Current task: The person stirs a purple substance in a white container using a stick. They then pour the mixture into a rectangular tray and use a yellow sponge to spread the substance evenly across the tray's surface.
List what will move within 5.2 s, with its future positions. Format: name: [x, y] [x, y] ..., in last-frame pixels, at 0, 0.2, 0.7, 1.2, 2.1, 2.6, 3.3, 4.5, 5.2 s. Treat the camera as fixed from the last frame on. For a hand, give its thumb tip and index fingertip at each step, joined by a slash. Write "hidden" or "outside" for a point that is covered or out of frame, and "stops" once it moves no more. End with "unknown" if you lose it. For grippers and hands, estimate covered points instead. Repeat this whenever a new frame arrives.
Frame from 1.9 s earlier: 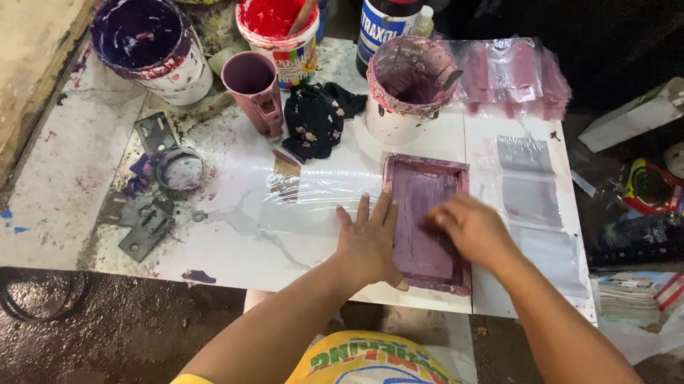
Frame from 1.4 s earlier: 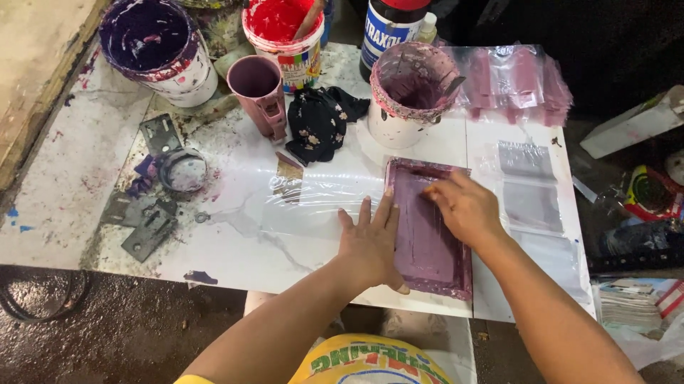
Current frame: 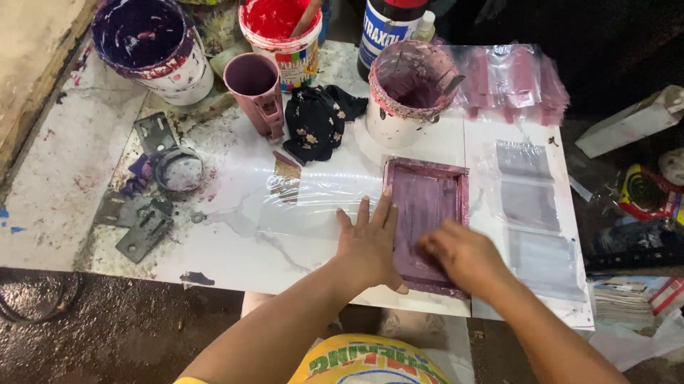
small yellow sponge (squeegee): [425, 247] [429, 191] [430, 184] [427, 185] [416, 244] [436, 193] [426, 186] [434, 222] [429, 180]
right hand: [428, 245]/[429, 244] [428, 195]/[431, 192] [430, 187]/[431, 183] [428, 184]/[427, 183] [424, 248]/[429, 250] [436, 198]/[437, 194] [429, 189]/[427, 185] [439, 222]/[441, 216] [432, 183]/[433, 181]

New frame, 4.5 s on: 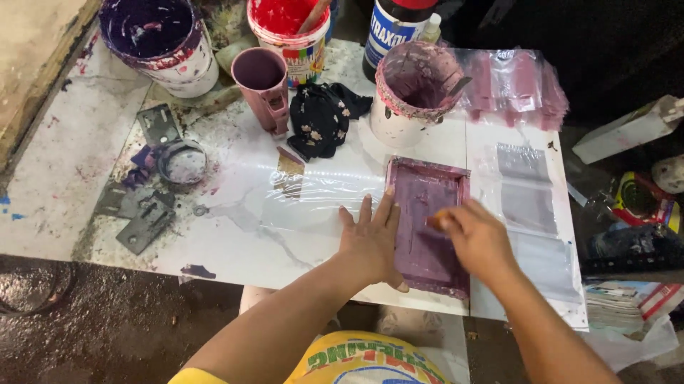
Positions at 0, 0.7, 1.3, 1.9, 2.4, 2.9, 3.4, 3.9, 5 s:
small yellow sponge (squeegee): [436, 222] [432, 181] [413, 221] [436, 186] [432, 183] [425, 172] [424, 171] [416, 270] [428, 183]
right hand: [440, 222]/[442, 216] [434, 184]/[436, 181] [418, 228]/[415, 224] [435, 192]/[437, 188] [433, 186]/[435, 184] [430, 174]/[430, 173] [426, 172]/[426, 170] [425, 279]/[417, 266] [429, 185]/[428, 183]

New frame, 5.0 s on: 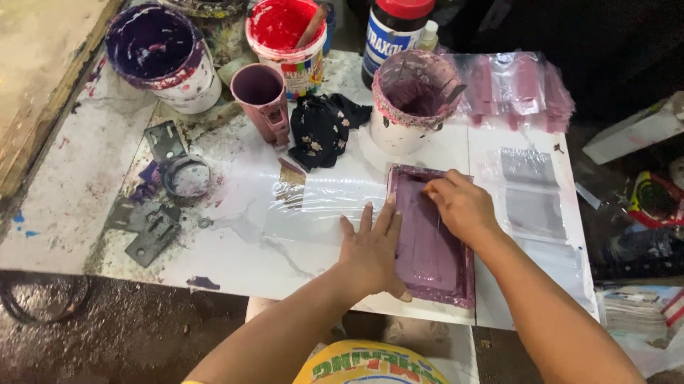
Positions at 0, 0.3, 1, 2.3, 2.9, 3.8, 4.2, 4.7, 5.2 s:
small yellow sponge (squeegee): [430, 191] [437, 181] [428, 277] [437, 194] [422, 220] [430, 194] [427, 190] [433, 195] [433, 257]
right hand: [431, 192]/[430, 190] [441, 186]/[443, 181] [432, 280]/[428, 272] [439, 197]/[439, 193] [425, 222]/[424, 224] [430, 198]/[430, 193] [429, 192]/[429, 192] [435, 199]/[433, 194] [435, 259]/[435, 259]

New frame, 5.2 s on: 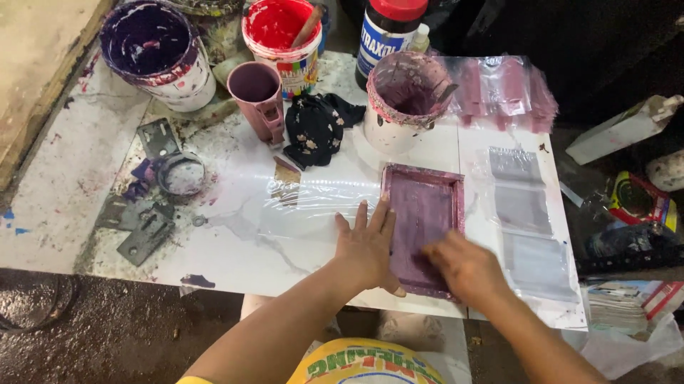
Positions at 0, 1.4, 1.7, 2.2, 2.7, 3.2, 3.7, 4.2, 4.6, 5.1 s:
small yellow sponge (squeegee): [426, 253] [418, 229] [418, 266] [422, 193] [426, 182] [417, 215] [430, 224] [425, 193] [424, 180] [419, 177]
right hand: [429, 254]/[428, 254] [422, 231]/[421, 233] [420, 268]/[416, 263] [423, 196]/[423, 193] [430, 187]/[429, 182] [423, 221]/[419, 219] [432, 229]/[429, 224] [426, 198]/[425, 195] [429, 183]/[428, 180] [425, 180]/[423, 176]

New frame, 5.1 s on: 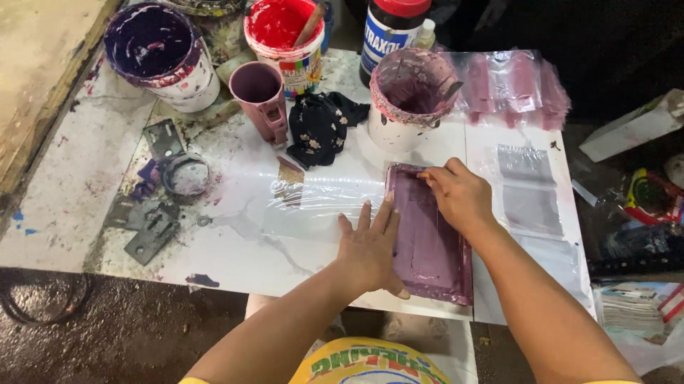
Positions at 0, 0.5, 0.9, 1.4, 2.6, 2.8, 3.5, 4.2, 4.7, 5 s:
small yellow sponge (squeegee): [424, 176] [414, 189] [414, 276] [433, 192] [419, 277] [421, 272] [437, 196] [427, 180] [425, 237] [428, 252]
right hand: [430, 179]/[428, 175] [417, 195]/[415, 191] [426, 283]/[415, 273] [434, 199]/[433, 194] [428, 288]/[420, 274] [427, 281]/[421, 271] [436, 204]/[436, 197] [432, 183]/[431, 180] [426, 241]/[429, 242] [433, 254]/[429, 248]

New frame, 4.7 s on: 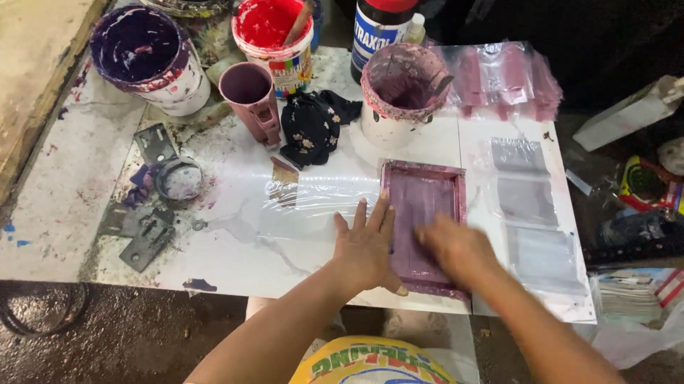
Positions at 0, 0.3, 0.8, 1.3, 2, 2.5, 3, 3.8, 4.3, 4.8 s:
small yellow sponge (squeegee): [421, 234] [425, 248] [425, 180] [419, 183] [442, 260] [420, 195] [423, 174] [430, 190] [424, 176] [416, 244]
right hand: [422, 237]/[425, 238] [429, 250]/[425, 244] [424, 184]/[425, 183] [420, 188]/[419, 185] [448, 262]/[449, 264] [421, 196]/[422, 194] [426, 178]/[426, 179] [429, 195]/[428, 193] [427, 182]/[425, 179] [423, 248]/[415, 241]

